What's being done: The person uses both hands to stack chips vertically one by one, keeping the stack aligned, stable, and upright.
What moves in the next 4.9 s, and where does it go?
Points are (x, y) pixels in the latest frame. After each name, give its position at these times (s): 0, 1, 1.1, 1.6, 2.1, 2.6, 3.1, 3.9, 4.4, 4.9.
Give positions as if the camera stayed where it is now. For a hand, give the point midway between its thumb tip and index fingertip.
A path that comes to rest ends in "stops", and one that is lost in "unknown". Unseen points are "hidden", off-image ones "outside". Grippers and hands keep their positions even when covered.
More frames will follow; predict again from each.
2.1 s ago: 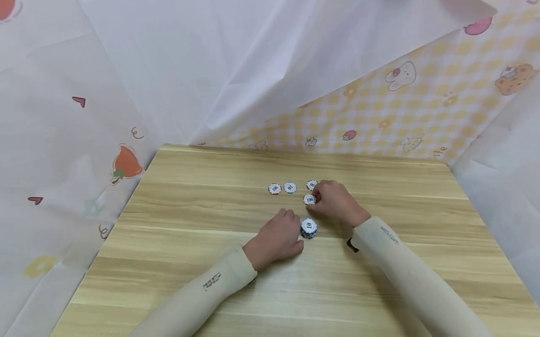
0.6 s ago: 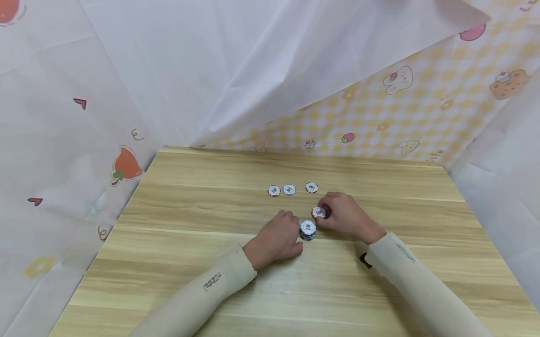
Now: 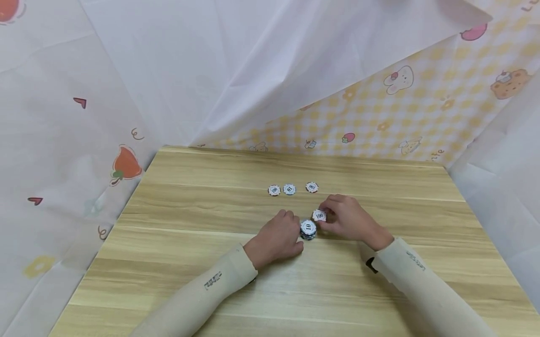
white poker chip marked 100: (319, 216) (310, 226) stops
white poker chip marked 100: (311, 187) (311, 187) (311, 187) (311, 187) (311, 187) (311, 187) (311, 187) (311, 187) (314, 191) (317, 197)
right hand: (317, 219) (308, 229) (307, 230) (308, 218) (313, 202) (315, 195) (313, 192) (310, 189) (312, 193) (315, 198)

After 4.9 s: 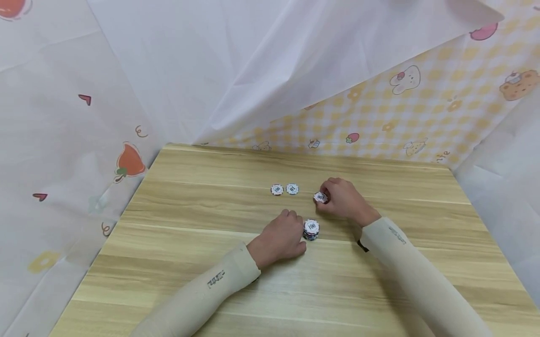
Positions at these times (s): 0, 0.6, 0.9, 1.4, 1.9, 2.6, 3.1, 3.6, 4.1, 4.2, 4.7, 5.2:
white poker chip marked 100: (321, 198) (320, 202) (319, 206) (314, 219) (311, 226) stops
white poker chip marked 10: (292, 189) (292, 189) (292, 189) (292, 189) (292, 189) (292, 189) (292, 189) (296, 189) (296, 191) (295, 191) (293, 194) (292, 201)
left hand: (295, 237) (296, 238) (296, 237) (296, 238) (295, 239) (285, 211) (286, 192) (287, 194) (287, 197) (287, 197) (284, 198) (284, 204)
right hand: (318, 199) (318, 204) (317, 209) (312, 222) (310, 228) (313, 233) stops

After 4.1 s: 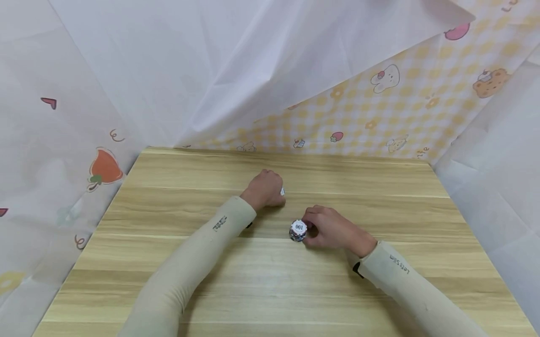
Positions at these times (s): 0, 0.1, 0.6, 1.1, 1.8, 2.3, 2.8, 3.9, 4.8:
white poker chip marked 10: (282, 192) (282, 192) (279, 195) (279, 202) (279, 210) (281, 215) (286, 218) (299, 227) (298, 226)
left hand: (273, 198) (273, 199) (271, 199) (270, 206) (272, 215) (273, 220) (279, 223) (293, 230) (267, 204)

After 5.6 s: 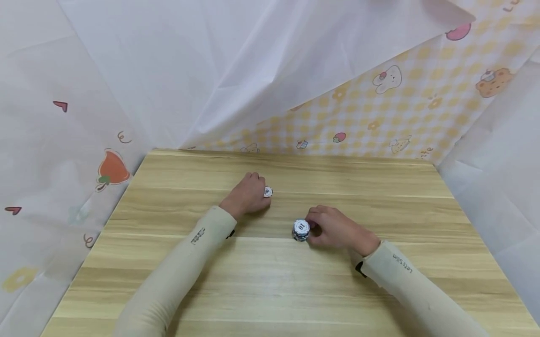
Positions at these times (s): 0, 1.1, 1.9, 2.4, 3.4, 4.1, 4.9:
white poker chip marked 100: (267, 192) (267, 194) (272, 205) (275, 210) (282, 212) (289, 216) (300, 224)
left hand: (260, 195) (259, 200) (265, 208) (268, 214) (274, 217) (283, 220) (295, 226)

